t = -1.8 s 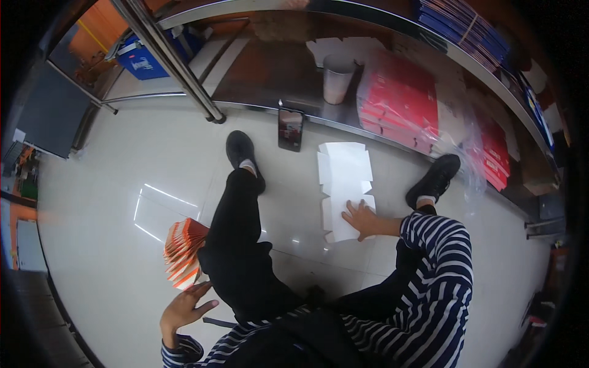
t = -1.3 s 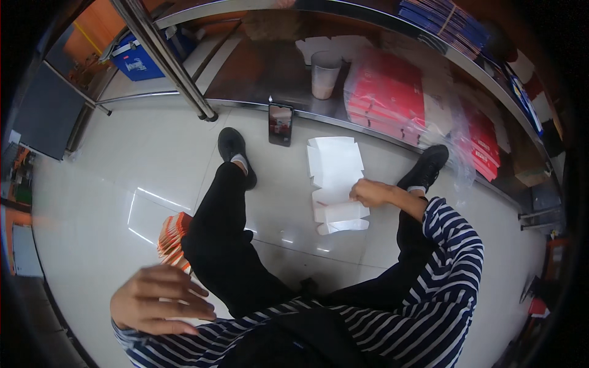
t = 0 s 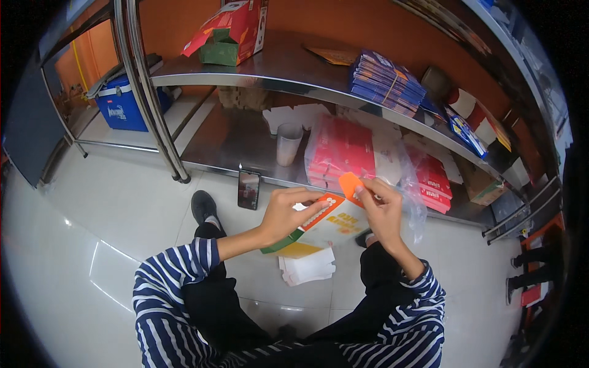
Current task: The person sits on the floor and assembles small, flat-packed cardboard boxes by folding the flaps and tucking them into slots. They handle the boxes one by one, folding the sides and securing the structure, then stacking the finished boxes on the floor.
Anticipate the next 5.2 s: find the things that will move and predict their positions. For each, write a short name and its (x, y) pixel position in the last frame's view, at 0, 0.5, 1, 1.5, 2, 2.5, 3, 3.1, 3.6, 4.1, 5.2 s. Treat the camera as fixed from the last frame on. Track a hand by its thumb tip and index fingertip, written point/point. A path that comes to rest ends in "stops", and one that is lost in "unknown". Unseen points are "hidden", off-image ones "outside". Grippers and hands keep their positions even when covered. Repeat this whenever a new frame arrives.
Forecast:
printed cardboard food box: (327, 225) (329, 215) (308, 187) (318, 200) (322, 205) (313, 205) (345, 178) (346, 183) (336, 187) (326, 223) (307, 223)
left hand: (324, 207)/(324, 198) (323, 216)/(325, 211) (321, 223)/(325, 217) (321, 217)/(326, 197) (278, 169)/(291, 168) (299, 188)/(299, 179) (308, 216)/(317, 207) (308, 218)/(319, 209) (304, 225)/(314, 216) (292, 224)/(293, 216) (300, 217)/(298, 216)
right hand: (356, 191)/(357, 182) (340, 205)/(338, 201) (337, 221)/(335, 214) (332, 229)/(335, 214) (350, 193)/(345, 181) (328, 204)/(330, 195) (327, 221)/(324, 213) (327, 221)/(324, 213) (320, 221)/(319, 212) (336, 208)/(335, 198) (334, 224)/(326, 218)

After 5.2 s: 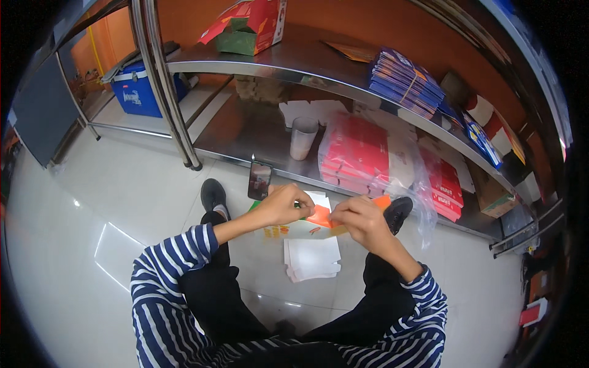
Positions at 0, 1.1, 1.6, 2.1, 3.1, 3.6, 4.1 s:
printed cardboard food box: (316, 219) (312, 210) (302, 224) (299, 237) (295, 229) (293, 230) (295, 234)
left hand: (309, 212)/(307, 211) (313, 228)/(314, 227) (313, 240)/(315, 240) (317, 242)/(319, 241) (315, 245)/(319, 249) (318, 247)/(318, 251) (316, 245)/(318, 246)
right hand: (342, 222)/(335, 215) (328, 242)/(324, 233) (328, 246)/(323, 242) (336, 245)/(331, 240) (330, 253)/(325, 247) stops

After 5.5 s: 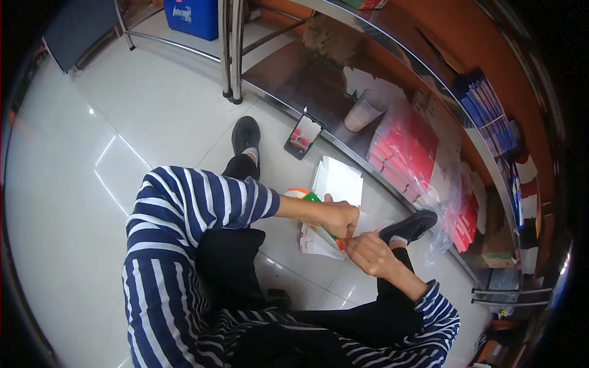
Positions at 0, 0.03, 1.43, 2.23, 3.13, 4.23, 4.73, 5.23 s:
printed cardboard food box: (327, 225) (327, 225) (324, 225) (321, 221) (319, 230) (372, 229) (367, 201) (335, 232)
left hand: (337, 237)/(345, 240) (337, 236)/(344, 240) (335, 240)/(344, 242) (334, 240)/(344, 240) (331, 241)/(340, 237) (331, 238)/(336, 233) (340, 209)/(334, 189) (328, 232)/(337, 217)
right hand: (352, 251)/(351, 246) (351, 252)/(350, 247) (352, 253)/(350, 247) (348, 253)/(345, 245) (351, 244)/(342, 239) (411, 212)/(396, 200) (397, 211)/(392, 201) (350, 221)/(347, 212)

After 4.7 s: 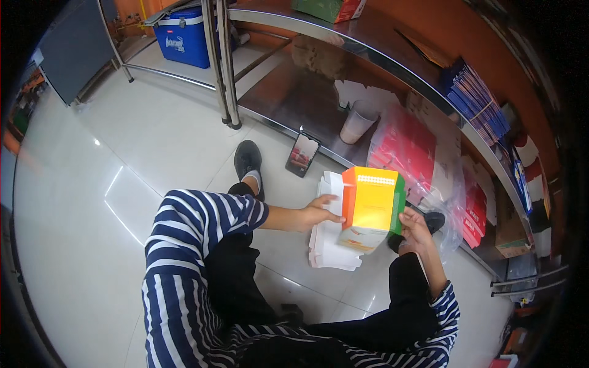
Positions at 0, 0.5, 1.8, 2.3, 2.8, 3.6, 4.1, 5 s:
printed cardboard food box: (370, 210) (341, 244) (360, 250) (355, 248) (348, 242) (343, 241) (334, 228) (352, 217)
left hand: (344, 221)/(337, 202) (334, 244)/(342, 229) (342, 245)/(343, 243) (338, 243)/(338, 241) (344, 236)/(345, 234) (346, 238)/(349, 230) (356, 217)/(356, 195) (354, 191)/(352, 186)
right hand: (400, 216)/(395, 207) (354, 232)/(351, 224) (354, 235)/(351, 237) (352, 238)/(347, 233) (349, 240)/(350, 221) (352, 239)/(351, 217) (364, 237)/(363, 219) (375, 209)/(376, 203)

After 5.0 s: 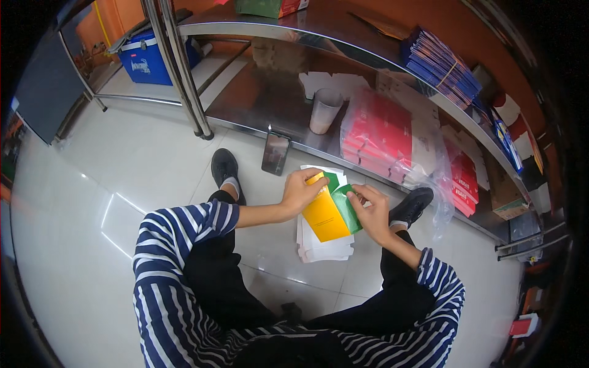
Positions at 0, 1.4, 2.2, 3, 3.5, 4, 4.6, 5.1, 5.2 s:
printed cardboard food box: (329, 208) (343, 186) (342, 206) (329, 203) (328, 209) (322, 176) (325, 170) stops
left hand: (327, 181)/(325, 177) (343, 214)/(342, 199) (330, 208)/(329, 178) (332, 201)/(330, 189) (332, 198)/(329, 190) (328, 202)/(324, 196) stops
right hand: (352, 195)/(352, 190) (354, 207)/(353, 201) (364, 200)/(363, 196) (359, 205)/(352, 189) (351, 188)/(347, 191) (345, 194)/(341, 192) (345, 196)/(342, 191) (346, 197)/(342, 192) (343, 200)/(341, 193)

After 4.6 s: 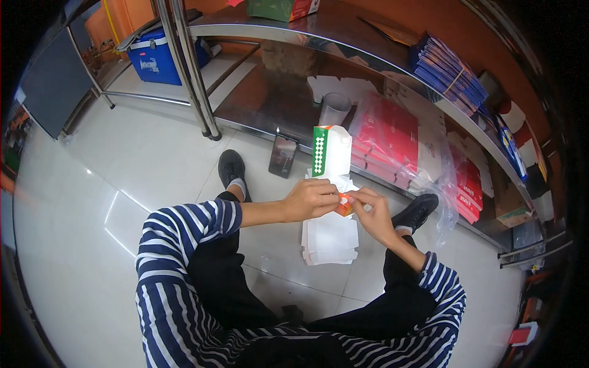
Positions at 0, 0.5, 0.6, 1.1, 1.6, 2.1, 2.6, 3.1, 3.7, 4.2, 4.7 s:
printed cardboard food box: (332, 173) (332, 171) (329, 171) (330, 203) (375, 225) (377, 230) (277, 159) (168, 249) (181, 293) (173, 277) (174, 278)
stack of folded orange-striped boxes: hidden hidden hidden hidden hidden hidden (181, 268) (181, 268) (175, 252) (177, 253) (160, 252)
left hand: (334, 205)/(332, 202) (336, 201)/(334, 200) (337, 201)/(334, 199) (333, 233)/(335, 228) (346, 262)/(347, 260) (364, 230)/(366, 201) (291, 134)/(274, 116) (185, 306)/(152, 255) (175, 241)/(164, 233) (171, 237)/(169, 233) (199, 285)/(198, 282)
right hand: (352, 199)/(349, 195) (352, 200)/(349, 195) (350, 203)/(347, 196) (370, 189)/(366, 188) (403, 181)/(378, 177) (395, 178)/(389, 179) (369, 128)/(356, 114) (205, 189)/(193, 187) (202, 263)/(183, 261) (190, 255)/(178, 253) (186, 262)/(186, 259)

